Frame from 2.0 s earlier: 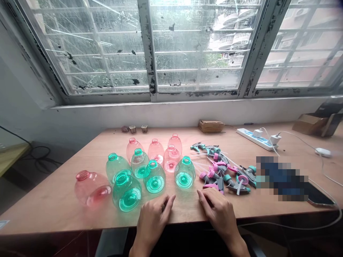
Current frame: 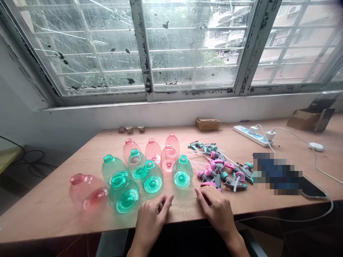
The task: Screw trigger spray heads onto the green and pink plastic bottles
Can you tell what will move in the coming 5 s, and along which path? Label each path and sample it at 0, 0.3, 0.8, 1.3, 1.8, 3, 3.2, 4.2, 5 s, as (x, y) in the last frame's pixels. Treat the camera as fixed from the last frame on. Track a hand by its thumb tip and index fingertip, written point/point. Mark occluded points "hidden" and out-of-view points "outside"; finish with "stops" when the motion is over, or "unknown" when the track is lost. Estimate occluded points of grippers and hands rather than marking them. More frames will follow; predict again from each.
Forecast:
green plastic bottle: (182, 172) (182, 172) (186, 177) (182, 188) (184, 193) (185, 187) (184, 187) (182, 187) (184, 191)
gray and teal trigger spray head: (230, 182) (230, 182) (230, 182) (231, 183) (237, 186) (218, 191) (217, 194) stops
left hand: (171, 197)/(166, 214) (181, 188)/(171, 173) (190, 181)/(182, 165) (189, 196)/(170, 172) (186, 205)/(176, 179) (187, 202)/(172, 175) (186, 198)/(167, 171) (180, 196)/(167, 173) (184, 204)/(168, 175)
right hand: (198, 191)/(197, 199) (198, 191)/(197, 198) (207, 192)/(203, 196) (225, 185)/(228, 174) (232, 187)/(235, 181) (210, 190)/(210, 184) (210, 193)/(210, 185) (205, 199)/(203, 187) (206, 196)/(206, 187)

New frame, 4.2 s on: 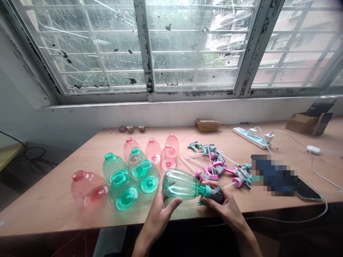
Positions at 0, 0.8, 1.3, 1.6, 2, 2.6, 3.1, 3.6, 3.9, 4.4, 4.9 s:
left hand: (178, 194)/(166, 172) (182, 202)/(168, 174) (187, 205)/(167, 172) (182, 201)/(168, 172) (187, 206)/(167, 172) (185, 204)/(167, 172) (181, 198)/(168, 171) stops
right hand: (203, 197)/(202, 186) (204, 194)/(204, 186) (204, 192)/(204, 185) (204, 193)/(202, 185) (202, 195)/(201, 187) (203, 194)/(202, 187) (203, 193)/(201, 186) (203, 192)/(202, 186) (203, 193)/(202, 186) (203, 193)/(202, 187) (202, 190)/(201, 184)

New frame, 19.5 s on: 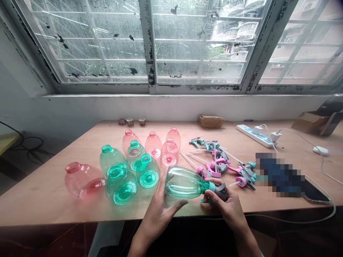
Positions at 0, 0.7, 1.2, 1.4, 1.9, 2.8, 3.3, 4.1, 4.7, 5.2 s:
left hand: (184, 197)/(169, 168) (185, 197)/(171, 168) (185, 198)/(170, 167) (185, 198)/(169, 167) (183, 195)/(170, 167) (180, 192)/(169, 167) stops

